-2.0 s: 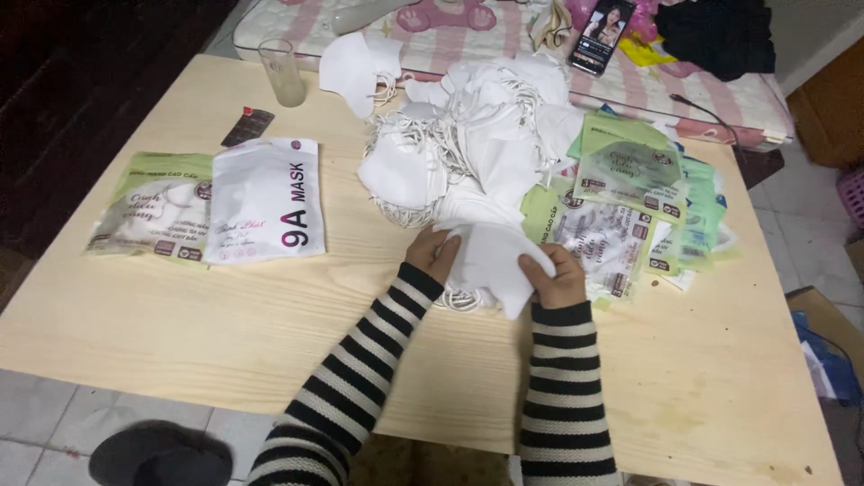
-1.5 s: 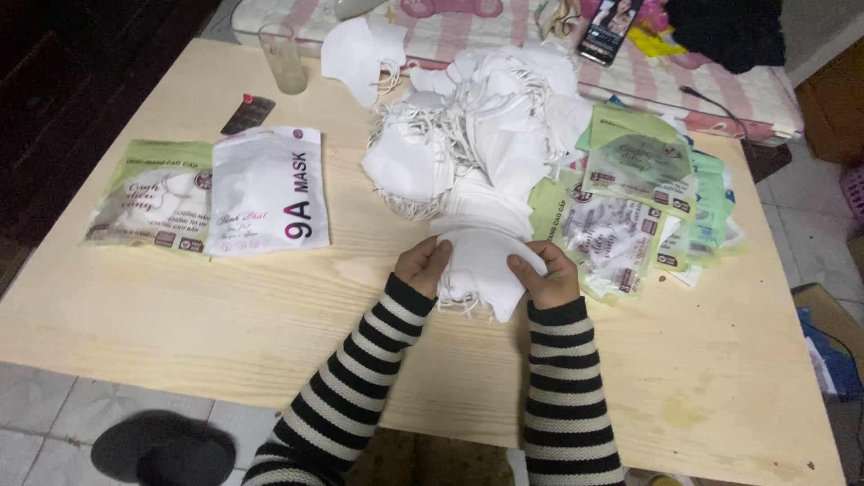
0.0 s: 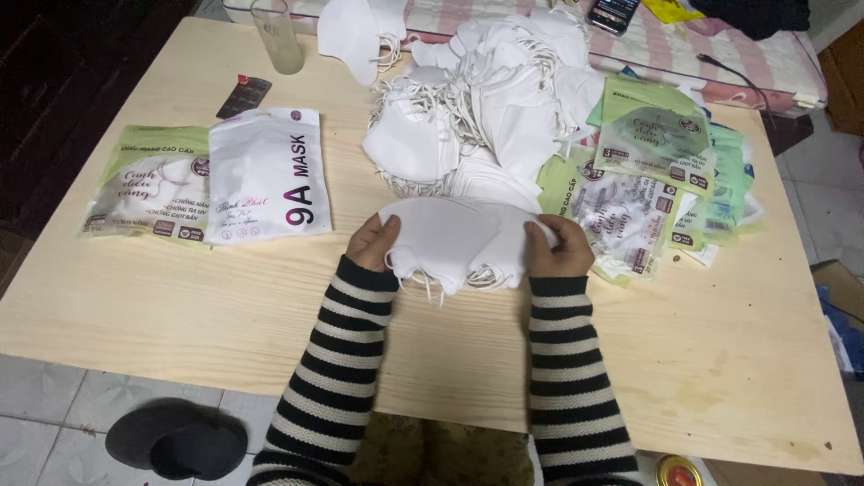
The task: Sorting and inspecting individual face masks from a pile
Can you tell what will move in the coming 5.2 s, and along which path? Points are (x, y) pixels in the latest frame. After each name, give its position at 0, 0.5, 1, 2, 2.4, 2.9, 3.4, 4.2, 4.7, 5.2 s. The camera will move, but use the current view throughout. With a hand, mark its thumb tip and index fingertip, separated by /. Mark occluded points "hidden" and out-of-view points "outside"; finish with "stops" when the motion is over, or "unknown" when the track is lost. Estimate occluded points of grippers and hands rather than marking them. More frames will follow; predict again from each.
small stack of white face masks: (440, 243) (440, 241) (459, 261) (434, 238) (448, 243) (461, 268) (438, 242) (440, 245) (441, 249) (452, 267)
white face mask: (510, 243) (551, 223) (463, 253) (434, 231) (447, 238) hidden hidden hidden hidden hidden
white face mask: hidden hidden hidden (498, 238) (564, 219) (468, 267) (439, 237) (441, 239) (443, 244) hidden
white face mask: hidden hidden hidden hidden hidden hidden hidden (508, 242) (557, 226) (456, 264)
left hand: (395, 216)/(401, 203) (405, 220)/(409, 205) (428, 230)/(435, 213) (390, 214)/(397, 203) (412, 220)/(417, 206) (436, 235)/(445, 217) (396, 217)/(397, 205) (400, 218)/(404, 208) (407, 221)/(408, 206) (429, 237)/(431, 217)
right hand: (528, 223)/(542, 218) (609, 221)/(617, 225) (508, 232)/(515, 231) (492, 247)/(518, 224) (589, 219)/(610, 224) (485, 252)/(498, 245) (496, 241)/(526, 201) (518, 226)/(523, 219) (601, 220)/(610, 219) (490, 243)/(490, 238)

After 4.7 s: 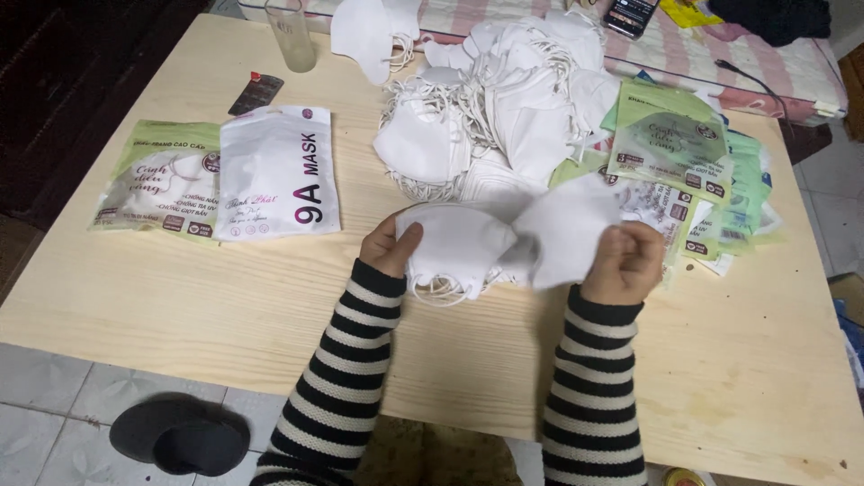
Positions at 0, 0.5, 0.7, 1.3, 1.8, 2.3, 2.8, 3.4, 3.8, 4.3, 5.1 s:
small stack of white face masks: (452, 250) (462, 268) (461, 265) (434, 243) (466, 261) (468, 276) (415, 236) (461, 264) (472, 271) (423, 232) (455, 247)
thick bunch of white face masks: hidden hidden hidden hidden hidden hidden (494, 235) (494, 235) (494, 235) (494, 235) (531, 232)
white face mask: (570, 229) (466, 265) (463, 263) (434, 236) (468, 257) hidden hidden hidden hidden hidden hidden
white face mask: hidden hidden hidden (499, 241) (565, 230) (472, 273) (415, 229) (461, 259) hidden hidden hidden
white face mask: hidden hidden hidden hidden hidden hidden hidden (544, 243) (479, 266) (423, 225) (456, 241)
left hand: (419, 221)/(420, 206) (441, 237)/(443, 218) (443, 240)/(442, 224) (403, 221)/(379, 181) (436, 235)/(438, 218) (450, 241)/(453, 235) (382, 208)/(398, 199) (432, 230)/(439, 227) (430, 231)/(441, 231) (385, 209)/(395, 203) (430, 234)/(423, 208)
right hand: (615, 225)/(625, 224) (502, 245)/(502, 240) (503, 236)/(504, 233) (511, 244)/(534, 219) (605, 227)/(616, 230) (501, 244)/(505, 236) (503, 249)/(532, 206) (590, 229)/(598, 231) (518, 240)/(526, 241) (510, 228)/(527, 218) (559, 218)/(567, 218)

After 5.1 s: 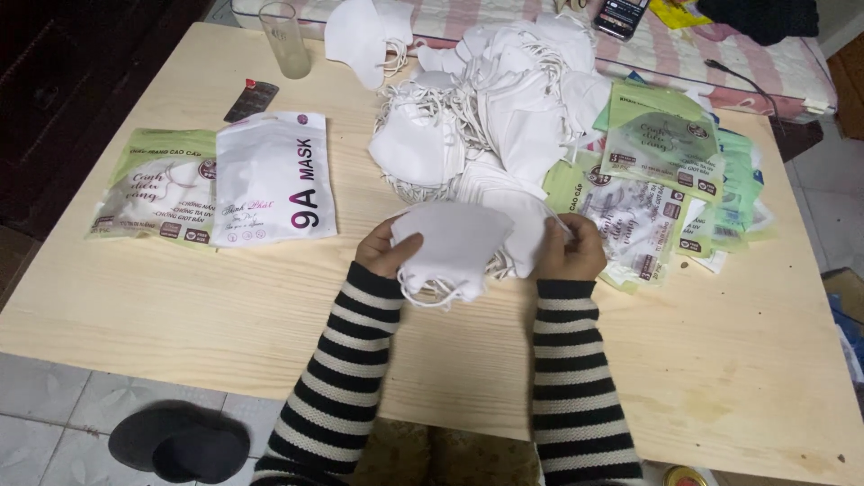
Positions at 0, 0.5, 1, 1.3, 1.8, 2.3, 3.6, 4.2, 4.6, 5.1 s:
small stack of white face masks: (448, 248) (456, 261) (466, 271) (466, 269) (474, 264) (475, 259) (459, 266) stops
thick bunch of white face masks: (524, 232) (567, 222) (483, 258) (476, 261) (481, 256) (469, 273) hidden hidden hidden hidden
white face mask: hidden hidden hidden hidden hidden (494, 249) (507, 234) (465, 263) stops
left hand: (423, 236)/(416, 211) (434, 247)/(442, 236) (435, 231)/(446, 238) (432, 236)/(440, 235) (433, 241)/(417, 214) (430, 236)/(434, 225) (432, 242)/(436, 232) (437, 239)/(440, 229) (425, 233)/(431, 224) (427, 242)/(439, 233)
right hand: (552, 219)/(559, 218) (609, 222)/(617, 227) (529, 233)/(538, 231) (517, 240)/(520, 233) (531, 234)/(534, 233) (536, 236)/(543, 232) (561, 223)/(567, 219) (504, 236)/(511, 234) (516, 232)/(553, 200) (547, 222)/(554, 219)

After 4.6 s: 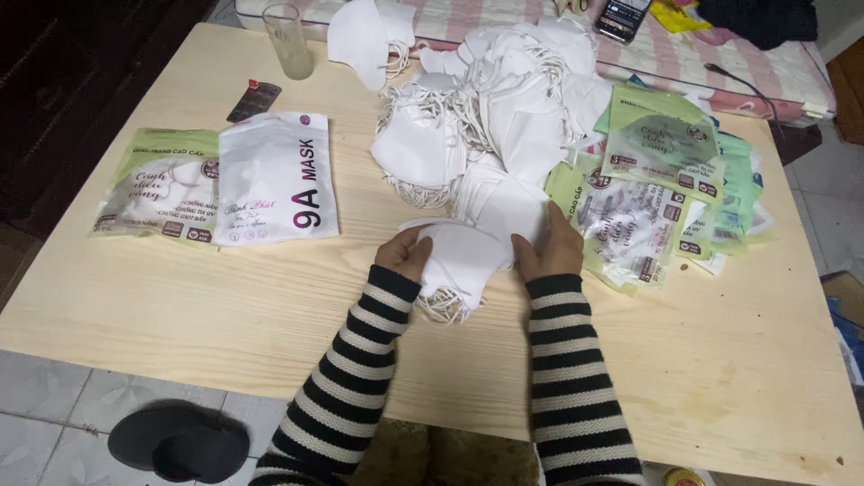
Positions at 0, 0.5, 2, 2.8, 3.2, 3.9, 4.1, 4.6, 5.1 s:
white face mask: (513, 216) (512, 226) (472, 271) (461, 268) (462, 265) hidden hidden hidden hidden
white face mask: hidden hidden (503, 213) (503, 213) (517, 226) (468, 268) stops
white face mask: hidden hidden hidden hidden hidden (504, 210) (504, 210) (504, 210) (546, 216)
right hand: (516, 234)/(553, 202) (547, 224)/(554, 221) (498, 248)/(500, 241) (518, 241)/(535, 224) (550, 226)/(551, 215) (503, 244)/(501, 240) (503, 245)/(499, 241) (514, 240)/(543, 211) (580, 225)/(592, 228)

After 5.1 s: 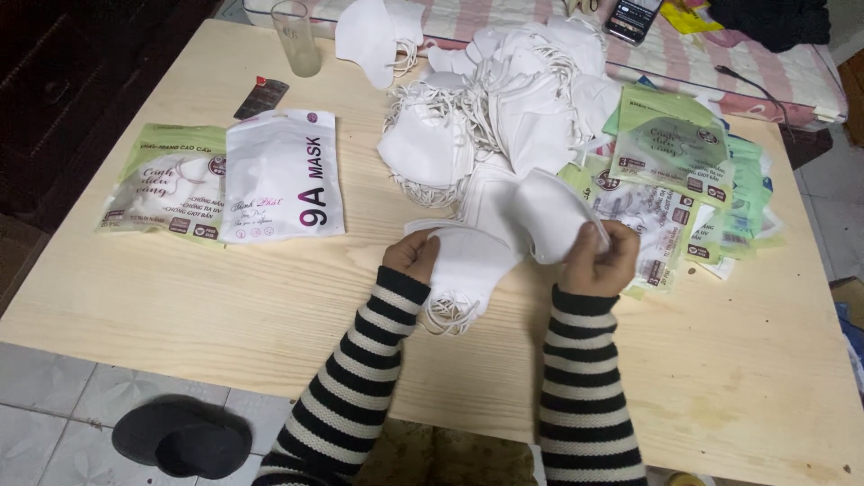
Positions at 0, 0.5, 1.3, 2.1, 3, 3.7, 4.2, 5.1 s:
small stack of white face masks: (468, 270) (465, 273) (466, 270) (470, 264) (331, 226) (340, 223) (402, 229) (468, 255)
thick bunch of white face masks: hidden hidden hidden hidden (445, 271) (440, 275) (487, 217) (510, 211)
white face mask: (553, 216) (472, 266) (468, 266) hidden hidden hidden hidden hidden
white face mask: hidden (513, 209) (513, 209) (475, 256) (339, 222) (348, 219) (404, 225) (469, 251)
left hand: (433, 236)/(441, 228) (431, 244)/(438, 230) (432, 239)/(435, 232) (428, 230)/(438, 224) (332, 219)/(355, 192) (341, 228)/(356, 192) (370, 213)/(374, 202) (430, 233)/(439, 226)
right hand: (588, 225)/(599, 228) (505, 244)/(510, 241) (528, 231)/(558, 205) (515, 236)/(523, 231) (459, 274)/(479, 231) (440, 281)/(442, 228) (504, 220)/(515, 181) (590, 220)/(605, 216)

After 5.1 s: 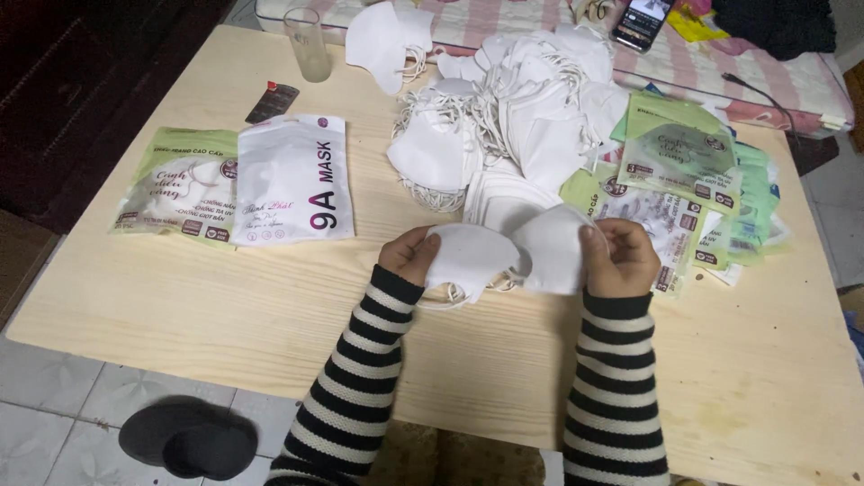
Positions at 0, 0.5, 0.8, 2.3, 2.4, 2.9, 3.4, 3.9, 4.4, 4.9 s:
small stack of white face masks: (468, 259) (467, 276) (463, 269) (479, 289) (479, 289) (480, 290) (476, 287) stops
white face mask: (470, 255) (468, 274) (465, 266) hidden hidden hidden hidden hidden hidden hidden
white face mask: (553, 248) (547, 310) (600, 344) (483, 287) (483, 287) (484, 290) (480, 286) hidden hidden hidden
white face mask: hidden (518, 228) (518, 228) (518, 228) (518, 228) (515, 227) (569, 213) (490, 280) stops
left hand: (431, 237)/(440, 230) (439, 238)/(447, 230) (439, 240)/(446, 230) (457, 251)/(463, 240) (457, 253)/(463, 242) (458, 255)/(463, 245) (452, 250)/(458, 242) (444, 244)/(450, 238) (460, 252)/(463, 243) (458, 255)/(461, 246)
right hand: (588, 225)/(604, 220) (558, 277)/(564, 267) (587, 303)/(588, 289) (518, 247)/(541, 218) (521, 247)/(540, 224) (513, 247)/(524, 237) (575, 224)/(591, 231) (496, 266)/(501, 248) (486, 262)/(490, 249) (517, 243)/(543, 209)

